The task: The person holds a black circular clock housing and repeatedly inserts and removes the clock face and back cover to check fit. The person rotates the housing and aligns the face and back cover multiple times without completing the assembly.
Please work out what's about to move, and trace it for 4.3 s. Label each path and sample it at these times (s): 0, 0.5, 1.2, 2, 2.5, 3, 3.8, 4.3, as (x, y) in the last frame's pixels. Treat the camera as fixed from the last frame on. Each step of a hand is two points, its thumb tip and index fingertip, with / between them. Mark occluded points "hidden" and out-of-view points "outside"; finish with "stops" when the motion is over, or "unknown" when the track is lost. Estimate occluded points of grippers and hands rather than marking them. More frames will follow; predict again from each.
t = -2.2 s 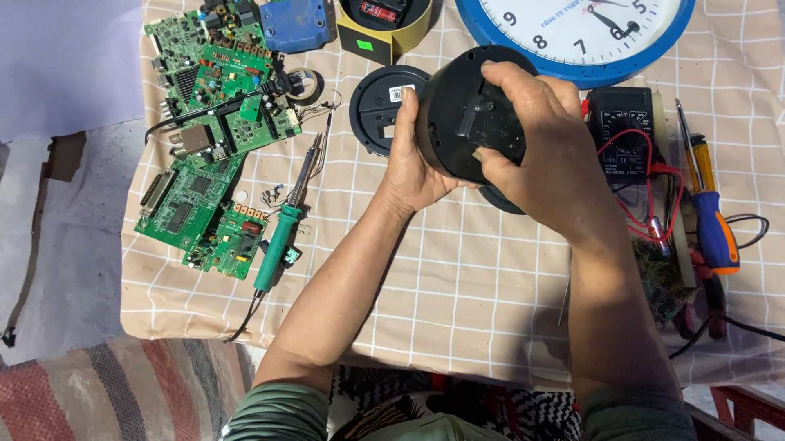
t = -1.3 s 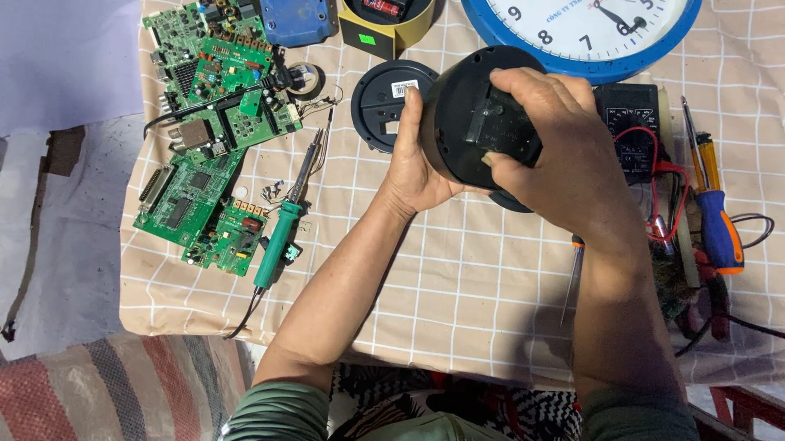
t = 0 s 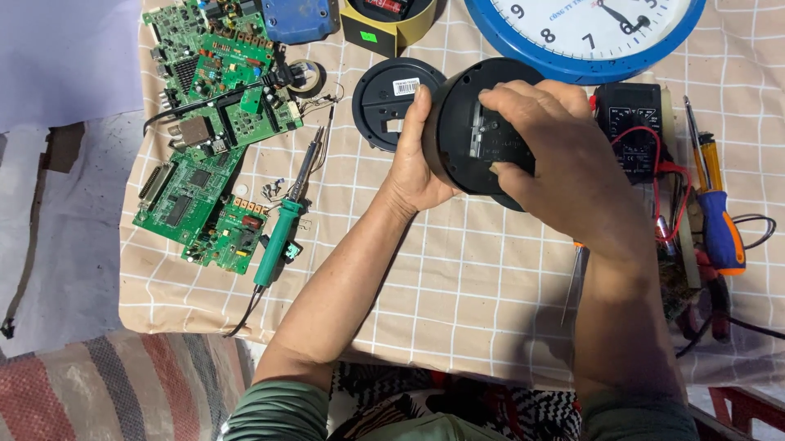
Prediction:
black round clock housing with clear front: (486, 126) (483, 127) (477, 115) (473, 113) (477, 119) (474, 116) (463, 111) (468, 113)
black clock face plate with square movement: (495, 127) (492, 129) (479, 118) (479, 116) (482, 121) (479, 118) (506, 98) (499, 125)
left hand: (422, 87)/(492, 94) (419, 89)/(485, 93) (400, 89)/(474, 82) (398, 86)/(470, 73) (404, 88)/(477, 80) (398, 87)/(473, 83) (394, 85)/(476, 72) (395, 85)/(472, 76)
right hand: (507, 168)/(485, 99) (506, 170)/(471, 104) (537, 140)/(548, 65) (497, 161)/(501, 87) (491, 166)/(501, 94) (478, 164)/(489, 89) (507, 154)/(531, 70) (502, 175)/(517, 90)

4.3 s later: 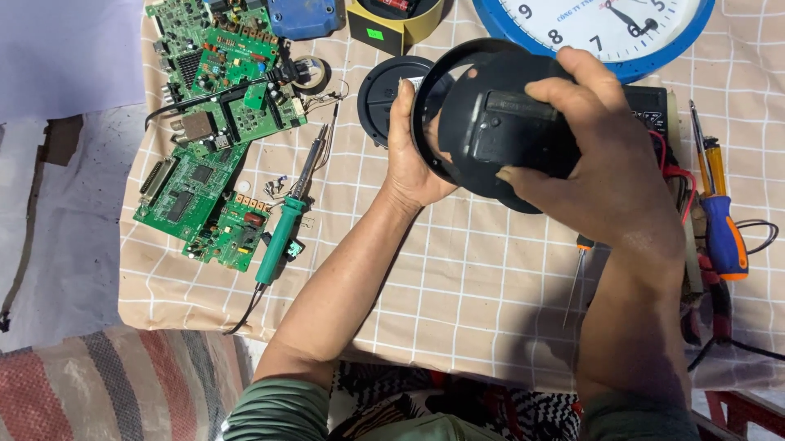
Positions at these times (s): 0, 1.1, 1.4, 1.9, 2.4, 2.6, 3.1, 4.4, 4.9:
black round clock housing with clear front: (476, 114) (488, 126) (489, 129) (492, 131) (482, 139) (482, 133) stops
black clock face plate with square movement: (509, 126) (493, 129) (494, 132) (499, 134) (494, 145) (505, 143) (491, 133) stops
left hand: (403, 83)/(481, 76) (421, 87)/(493, 92) (425, 88)/(496, 96) (415, 84)/(501, 93) (421, 89)/(483, 100) (420, 87)/(488, 89) (415, 89)/(477, 85) (416, 91)/(481, 90) (420, 93)/(476, 99)
right hand: (511, 177)/(527, 91) (489, 167)/(500, 96) (497, 172)/(503, 100) (509, 173)/(505, 103) (505, 189)/(510, 108) (523, 188)/(524, 106) (482, 174)/(504, 111) (466, 170)/(499, 101) (468, 163)/(503, 101)

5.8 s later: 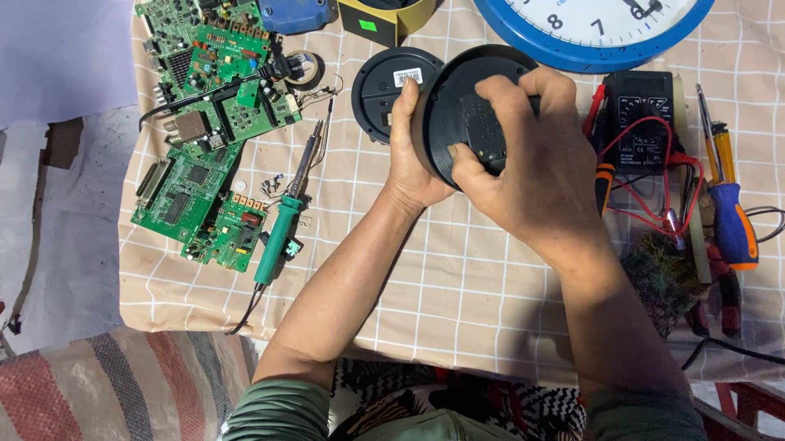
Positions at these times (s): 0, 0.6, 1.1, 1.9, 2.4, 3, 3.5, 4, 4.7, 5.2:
black round clock housing with clear front: (481, 119) (484, 125) (485, 127) (477, 124) (476, 136) (479, 126) (479, 127) (479, 125) (476, 125) (474, 119)
black clock face plate with square movement: (487, 123) (489, 127) (489, 129) (484, 125) (503, 110) (485, 124) (485, 127) (486, 125) (482, 126) (502, 118)
left hand: (410, 81)/(469, 81) (417, 81)/(482, 84) (421, 81)/(488, 91) (413, 77)/(480, 86) (420, 79)/(485, 97) (415, 78)/(483, 92) (417, 74)/(483, 91) (413, 77)/(478, 88) (412, 79)/(477, 90) (410, 76)/(485, 72)
right hand: (463, 156)/(489, 85) (454, 152)/(501, 73) (447, 160)/(489, 89) (480, 174)/(491, 81) (509, 162)/(526, 65) (485, 173)/(482, 92) (480, 178)/(481, 85) (483, 175)/(480, 84) (485, 169)/(475, 87) (491, 154)/(505, 66)

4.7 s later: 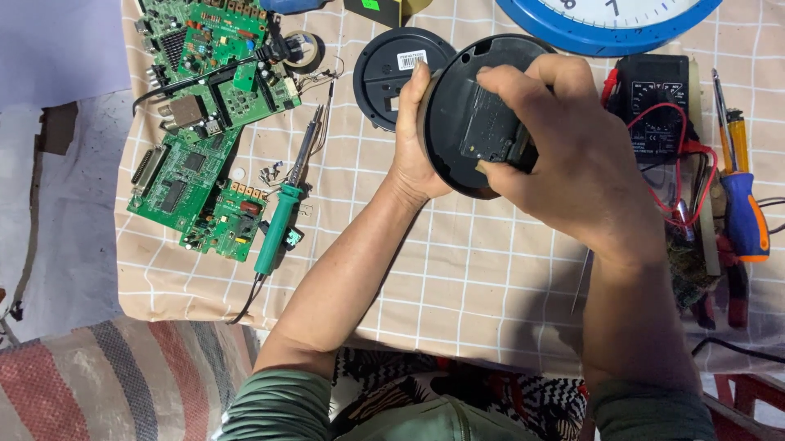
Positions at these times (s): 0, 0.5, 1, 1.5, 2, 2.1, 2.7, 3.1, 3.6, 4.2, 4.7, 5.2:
black round clock housing with clear front: (487, 116) (485, 109) (492, 114) (495, 117) (499, 126) (499, 129) (500, 139) (498, 129) stops
black clock face plate with square movement: (494, 118) (517, 110) (501, 115) (505, 119) (505, 129) (506, 131) (507, 143) (504, 129) stops
left hand: (420, 67)/(489, 78) (418, 63)/(497, 59) (424, 64)/(495, 66) (430, 65)/(499, 64) (439, 66)/(511, 83) (441, 68)/(512, 85) (447, 71)/(517, 90) (438, 67)/(518, 89) (435, 67)/(509, 85) (437, 66)/(515, 82) (434, 67)/(506, 84) (435, 68)/(503, 87)
right hand: (496, 164)/(488, 75) (505, 148)/(523, 53) (475, 153)/(505, 68) (501, 175)/(508, 81) (501, 176)/(517, 95) (500, 178)/(514, 104) (506, 189)/(515, 116) (503, 175)/(510, 104) (502, 174)/(509, 77) (510, 173)/(516, 90) (486, 166)/(530, 89) (476, 184)/(498, 75)

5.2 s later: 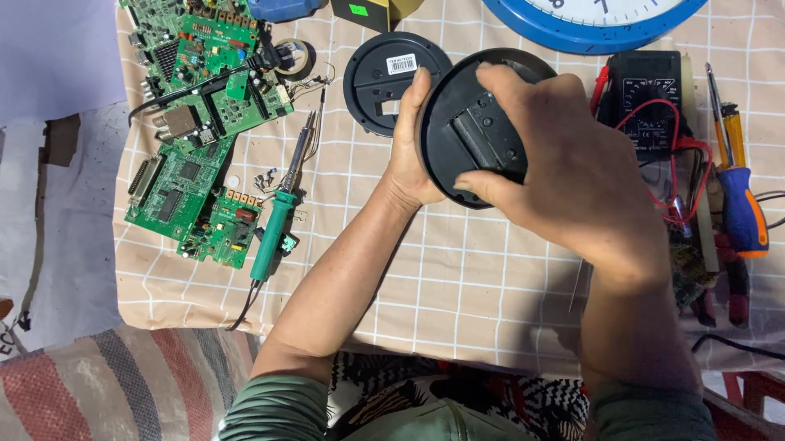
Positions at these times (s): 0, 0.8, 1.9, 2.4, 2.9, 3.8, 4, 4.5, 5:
black round clock housing with clear front: (487, 127) (491, 131) (497, 108) (493, 106) (498, 106) (497, 107) (496, 108) (494, 108) (494, 100)
black clock face plate with square movement: (489, 131) (496, 132) (502, 109) (499, 108) (505, 106) (503, 109) (500, 111) (497, 111) (496, 102)
right hand: (464, 187)/(483, 77) (463, 180)/(513, 95) (460, 144)/(507, 90) (463, 147)/(503, 83) (463, 140)/(519, 81) (469, 153)/(509, 88) (464, 157)/(510, 81) (462, 158)/(506, 75) (493, 128)/(527, 46)

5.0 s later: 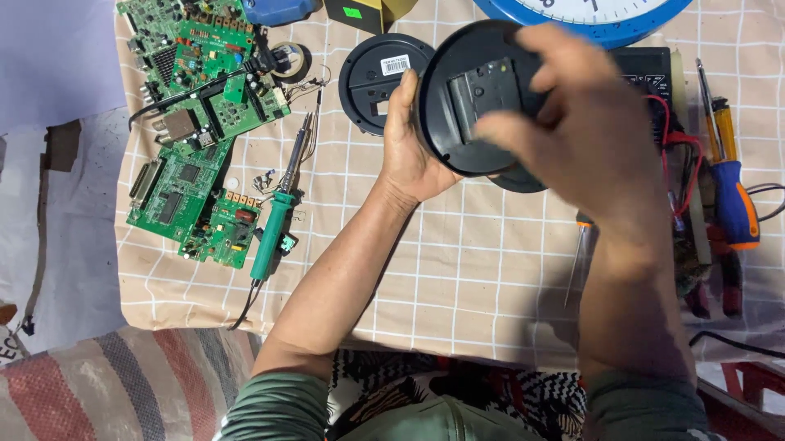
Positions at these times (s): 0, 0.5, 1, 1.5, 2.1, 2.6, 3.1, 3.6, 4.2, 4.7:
black round clock housing with clear front: (486, 98) (483, 115) (482, 218) (476, 270) (471, 270) (483, 280) (475, 258) (468, 247) (486, 271) (484, 279)
black clock face plate with square movement: (487, 99) (480, 117) (480, 220) (474, 273) (472, 274) (488, 287) (509, 280) (548, 280) (489, 317) (489, 302)
left hand: (410, 74)/(486, 74) (401, 85)/(474, 86) (391, 186)/(463, 205) (378, 210)/(480, 240) (397, 221)/(465, 230) (412, 238)/(484, 238) (407, 216)/(480, 205) (385, 206)/(482, 199) (405, 205)/(502, 240) (408, 210)/(502, 242)
right hand: (485, 125)/(516, 44) (548, 116)/(544, 76) (545, 199)/(549, 155) (517, 246)/(525, 198) (549, 248)/(576, 208) (481, 300)/(497, 255) (522, 294)/(551, 267) (566, 295)/(620, 244) (503, 346)/(498, 308) (505, 330)/(485, 295)

